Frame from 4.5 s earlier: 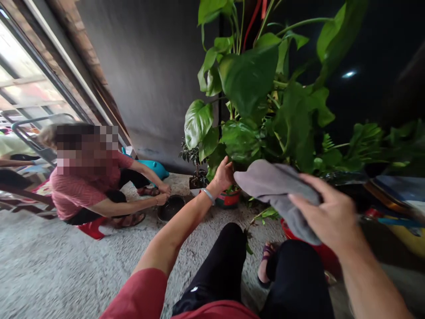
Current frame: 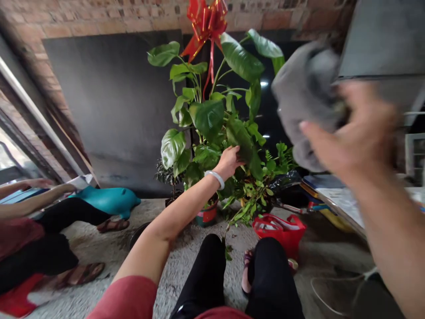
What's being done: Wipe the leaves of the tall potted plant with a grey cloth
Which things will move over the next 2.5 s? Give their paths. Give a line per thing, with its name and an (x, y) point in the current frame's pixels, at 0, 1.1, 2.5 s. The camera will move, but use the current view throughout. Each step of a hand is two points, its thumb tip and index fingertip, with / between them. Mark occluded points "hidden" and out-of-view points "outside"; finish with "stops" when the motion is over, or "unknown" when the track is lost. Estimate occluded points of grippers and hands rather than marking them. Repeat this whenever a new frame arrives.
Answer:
grey cloth: (307, 102) (252, 158) (247, 180)
left hand: (241, 146)/(241, 145) (228, 153)/(228, 154) (205, 153)/(206, 153)
right hand: (294, 135)/(300, 109) (261, 157)/(254, 145) (248, 174)/(252, 168)

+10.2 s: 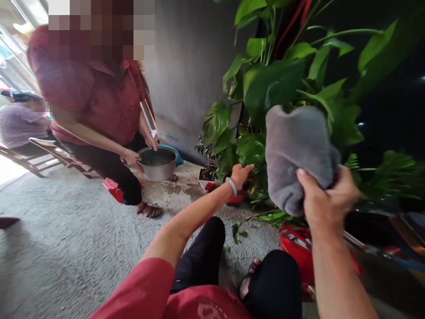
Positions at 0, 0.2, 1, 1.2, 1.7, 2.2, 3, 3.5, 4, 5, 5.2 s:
grey cloth: (297, 156) (274, 214) (322, 173) (279, 212) (290, 217) (297, 225) (302, 186) (286, 260) hidden (349, 175) (309, 180)
left hand: (254, 165)/(253, 166) (250, 161)/(245, 162) (255, 164)/(249, 165) (255, 163)/(247, 165) (259, 164)/(252, 166) (272, 164)/(265, 165) (271, 167)/(267, 169) (275, 166)/(267, 167) (281, 164)/(274, 165) (275, 164)/(272, 165) (277, 164)/(272, 165)
right hand: (293, 176)/(305, 173) (282, 195)/(288, 195) (315, 183)/(322, 183) (298, 195)/(301, 195) (306, 200)/(310, 198) (313, 211)/(315, 207) (317, 196)/(315, 194) (300, 251)/(296, 249) unknown

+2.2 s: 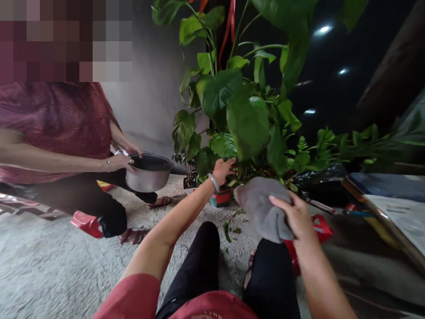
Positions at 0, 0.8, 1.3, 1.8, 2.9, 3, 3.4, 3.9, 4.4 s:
grey cloth: (264, 206) (264, 172) (269, 241) hidden (290, 155) (266, 166) (270, 148) (274, 172) (273, 175)
left hand: (239, 158)/(234, 161) (239, 161)/(236, 163) (242, 159)/(236, 162) (247, 156)/(241, 159) (241, 158)/(239, 159) (243, 157)/(239, 159) (242, 157)/(240, 159) (238, 160)/(235, 162) (237, 161)/(234, 163)
right hand: (272, 190)/(275, 187) (275, 177)/(275, 176) (277, 229)/(275, 228) unknown

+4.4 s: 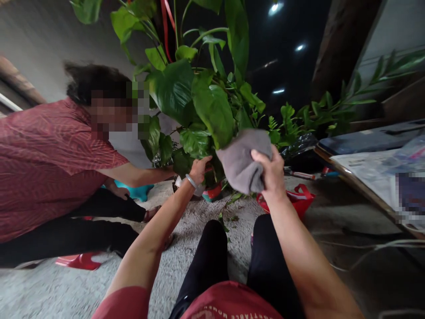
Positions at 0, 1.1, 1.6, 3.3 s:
grey cloth: (244, 160) (235, 147) (246, 188) (217, 173)
left hand: (214, 155)/(211, 157) (214, 157)/(210, 161) (191, 150)/(193, 151) (195, 153)/(206, 155)
right hand: (246, 154)/(248, 151) (234, 155)/(232, 143) (246, 184)/(247, 174) (219, 163)/(217, 156)

